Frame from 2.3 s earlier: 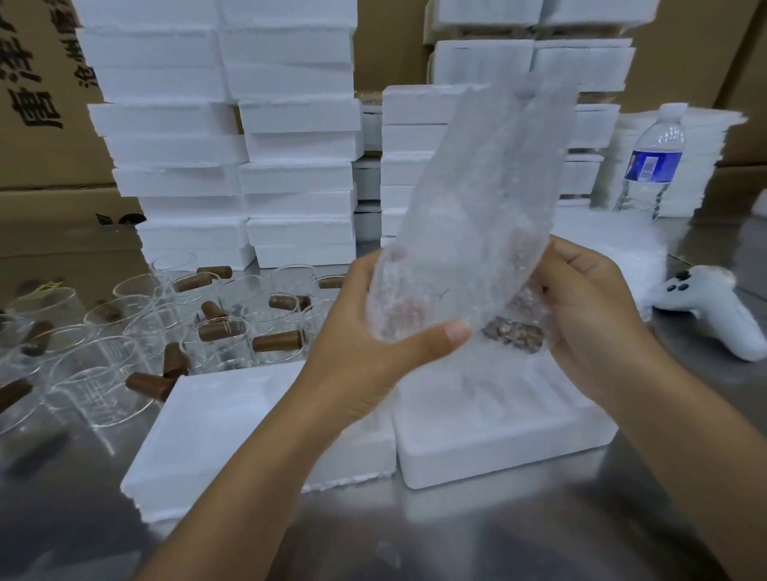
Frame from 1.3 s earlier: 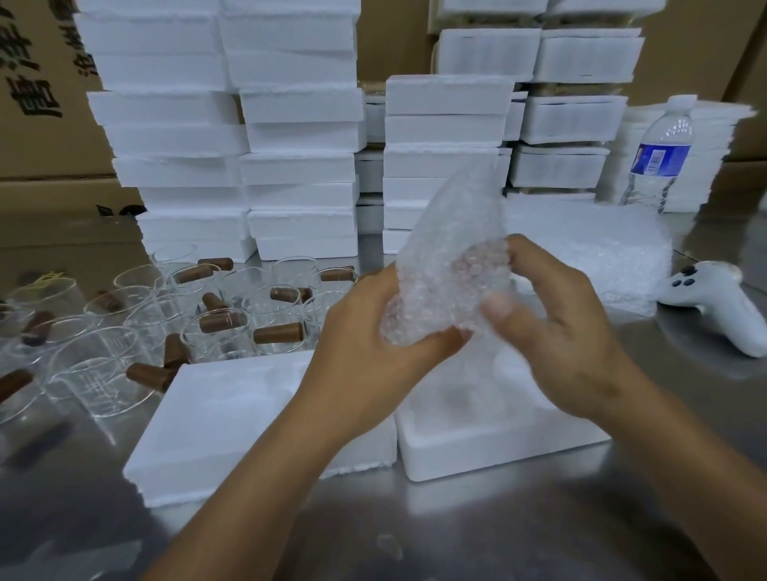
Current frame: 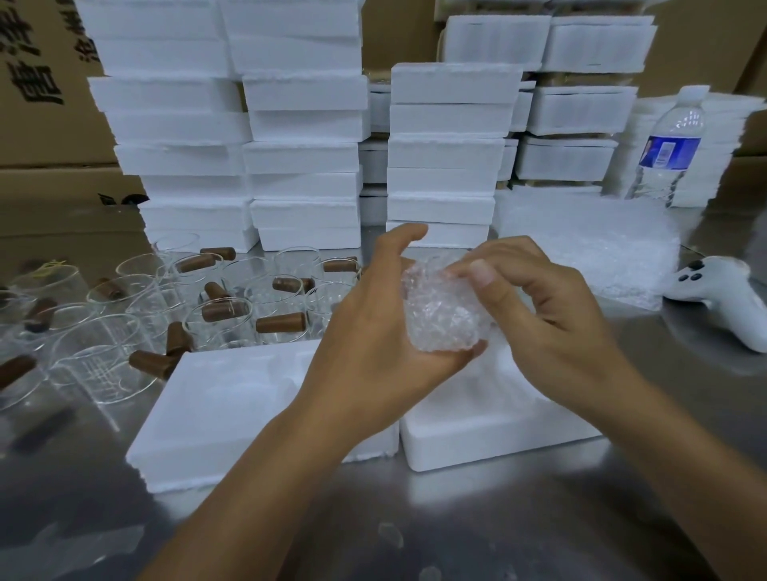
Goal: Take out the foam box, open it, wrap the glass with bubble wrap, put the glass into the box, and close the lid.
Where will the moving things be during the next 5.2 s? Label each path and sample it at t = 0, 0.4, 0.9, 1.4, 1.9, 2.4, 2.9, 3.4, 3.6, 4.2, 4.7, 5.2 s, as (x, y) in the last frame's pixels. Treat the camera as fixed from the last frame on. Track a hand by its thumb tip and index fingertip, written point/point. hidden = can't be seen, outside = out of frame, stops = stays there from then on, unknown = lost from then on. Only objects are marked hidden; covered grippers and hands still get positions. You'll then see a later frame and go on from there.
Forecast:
glass cup with wooden handle: (443, 311) (465, 330) (450, 298) (482, 362) (467, 371) (469, 370) (469, 370) (469, 370) (469, 370) hidden hidden hidden
bubble wrap bag: (446, 304) (470, 322) (457, 295) (484, 359) (466, 367) (481, 372) (481, 372) (481, 372) (481, 372) (481, 372) hidden hidden
white foam box lid: (249, 410) (249, 410) (249, 410) (249, 410) (249, 410) (249, 410) (267, 417) (392, 180) (467, 102) (534, 307) (503, 337) (498, 346)
left hand: (498, 348)/(439, 219) (488, 366)/(473, 264) (493, 318)/(457, 215) (491, 389)/(492, 319) (449, 320)/(452, 275) (380, 290)/(402, 275) (378, 415)/(391, 372) (390, 8)/outside (369, 29)/outside (405, 310)/(401, 269) (360, 342)/(380, 289) (353, 324)/(385, 296)
right hand: (457, 263)/(438, 271) (444, 316)/(472, 261) (500, 279)/(470, 281) (517, 325)/(500, 331) (496, 345)/(488, 343) (529, 283)/(529, 287) (523, 299)/(524, 309) (520, 312)/(523, 323) (552, 266)/(548, 281) (557, 238)/(541, 263) (542, 242)/(535, 270) (527, 270)/(510, 294)

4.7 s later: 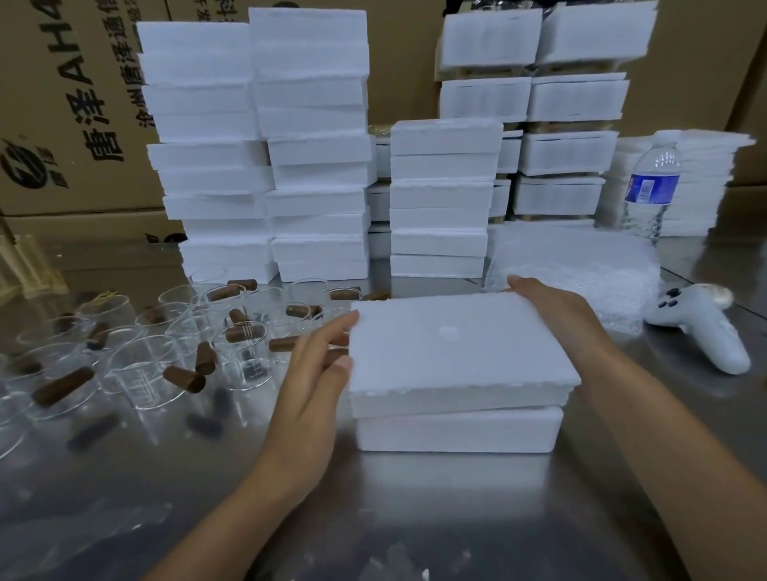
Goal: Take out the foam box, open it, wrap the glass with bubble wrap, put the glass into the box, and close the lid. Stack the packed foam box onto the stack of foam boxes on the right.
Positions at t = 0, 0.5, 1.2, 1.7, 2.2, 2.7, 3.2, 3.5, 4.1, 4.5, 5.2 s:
white foam box base: (458, 428) (458, 428) (458, 428) (458, 428) (458, 428) (423, 403) (398, 377) (409, 378) (448, 282) hidden hidden
white foam box lid: (458, 351) (457, 359) (457, 356) (457, 355) (442, 349) (444, 341) (414, 312) (420, 313) (470, 220) hidden hidden
left hand: (346, 355)/(364, 313) (345, 343)/(371, 319) (355, 330)/(378, 307) (362, 333)/(360, 325) (353, 326)/(391, 361) (373, 319)/(362, 325) (329, 324)/(369, 320) (340, 319)/(375, 321) (342, 303)/(389, 323) unknown
right hand: (509, 273)/(504, 297) (490, 297)/(485, 318) (491, 304)/(485, 315) (501, 296)/(489, 297) (502, 332)/(489, 346) (507, 325)/(484, 330) (509, 294)/(479, 294) (503, 280)/(473, 293) (553, 231)/(518, 240) unknown

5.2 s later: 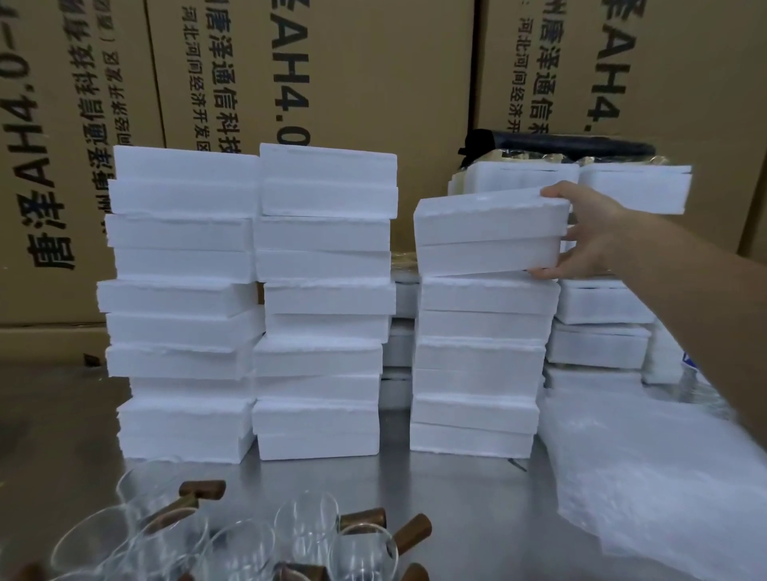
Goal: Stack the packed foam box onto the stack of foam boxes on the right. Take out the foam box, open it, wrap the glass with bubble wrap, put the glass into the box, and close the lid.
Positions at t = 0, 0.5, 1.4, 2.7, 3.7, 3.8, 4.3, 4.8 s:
white foam box lid: (328, 165) (328, 165) hidden hidden hidden hidden outside outside
white foam box base: (328, 200) (328, 200) hidden hidden hidden hidden outside outside

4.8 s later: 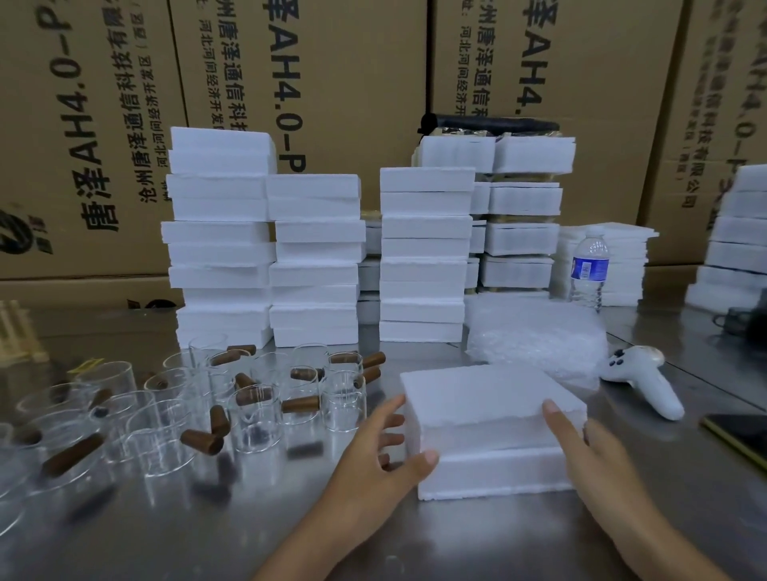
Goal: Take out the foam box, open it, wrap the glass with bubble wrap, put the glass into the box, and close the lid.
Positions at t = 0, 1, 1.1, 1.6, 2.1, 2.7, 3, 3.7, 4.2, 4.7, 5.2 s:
white foam box lid: (491, 407) (345, 402) (355, 437) (393, 457) stops
glass cup with wooden handle: (344, 400) (344, 400) (344, 400) (344, 400) (338, 387) (380, 347) (403, 350) (367, 335) (365, 334) (336, 314) (339, 317)
bubble wrap bag: hidden hidden hidden hidden hidden hidden hidden (531, 331) (531, 334) (425, 351) (411, 435)
left hand: (435, 450)/(409, 389) (250, 394)/(274, 391) (237, 405)/(260, 397) (262, 409)/(261, 403) (264, 413)/(266, 407) (347, 342)/(342, 325) (431, 373)/(390, 313) (364, 344)/(370, 329) (360, 339)/(371, 327) (333, 320)/(344, 310) (346, 320)/(346, 314)
right hand: (539, 401)/(535, 414) (332, 453)/(320, 362) (313, 477)/(287, 399) (345, 382)/(344, 360) (341, 377)/(349, 389) (394, 335)/(399, 349) (401, 338)/(406, 350) (509, 366)/(513, 347) (521, 374)/(519, 377) (411, 352)/(417, 358) (414, 365)/(405, 351)

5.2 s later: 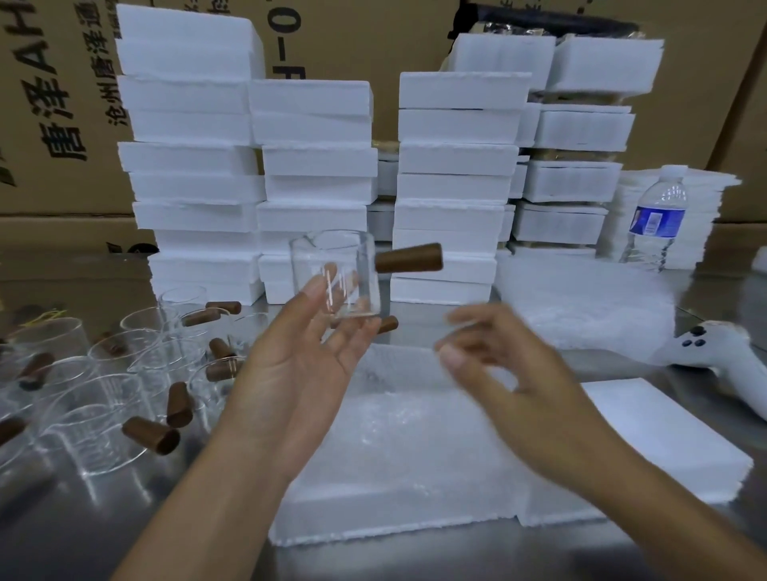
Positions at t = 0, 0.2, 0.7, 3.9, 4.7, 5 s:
glass cup with wooden handle: (336, 276) (402, 315) (471, 315) (415, 328) (412, 329) (454, 330)
bubble wrap bag: (413, 419) (413, 419) (413, 419) (501, 336) (508, 271) (542, 260)
left hand: (345, 281)/(348, 271) (402, 333)/(404, 289) (475, 361)/(421, 305) (400, 288)/(429, 285) (402, 296)/(421, 282) (467, 322)/(452, 295)
right hand: (453, 357)/(434, 328) (501, 320)/(485, 286) (512, 326)/(497, 328) (567, 283)/(529, 311) (556, 326)/(530, 330) (582, 284)/(580, 306)

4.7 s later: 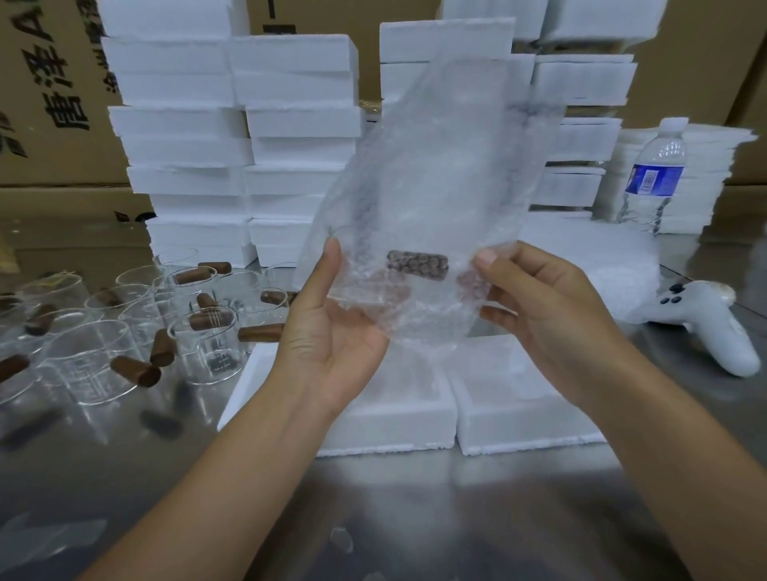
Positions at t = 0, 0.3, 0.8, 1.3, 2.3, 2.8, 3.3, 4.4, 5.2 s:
glass cup with wooden handle: (366, 276) (398, 273) (431, 299) (401, 273) (446, 314) (432, 310) (435, 315) (427, 302) (508, 333)
bubble wrap bag: (437, 210) (461, 195) (515, 217) (434, 206) (465, 272) (444, 283) (441, 303) (434, 298) (511, 330)
left hand: (348, 239)/(382, 233) (396, 258)/(407, 244) (479, 338)/(451, 255) (427, 285)/(399, 243) (484, 337)/(456, 252) (473, 331)/(453, 288) (471, 339)/(444, 271) (461, 324)/(426, 265) (504, 343)/(476, 288)
right hand: (486, 264)/(471, 273) (520, 226)/(513, 245) (524, 219)/(514, 242) (492, 245)/(470, 251) (450, 303)/(468, 335) (443, 266)/(448, 284) (448, 286)/(438, 296) (487, 253)/(437, 261) (529, 259)/(539, 292)

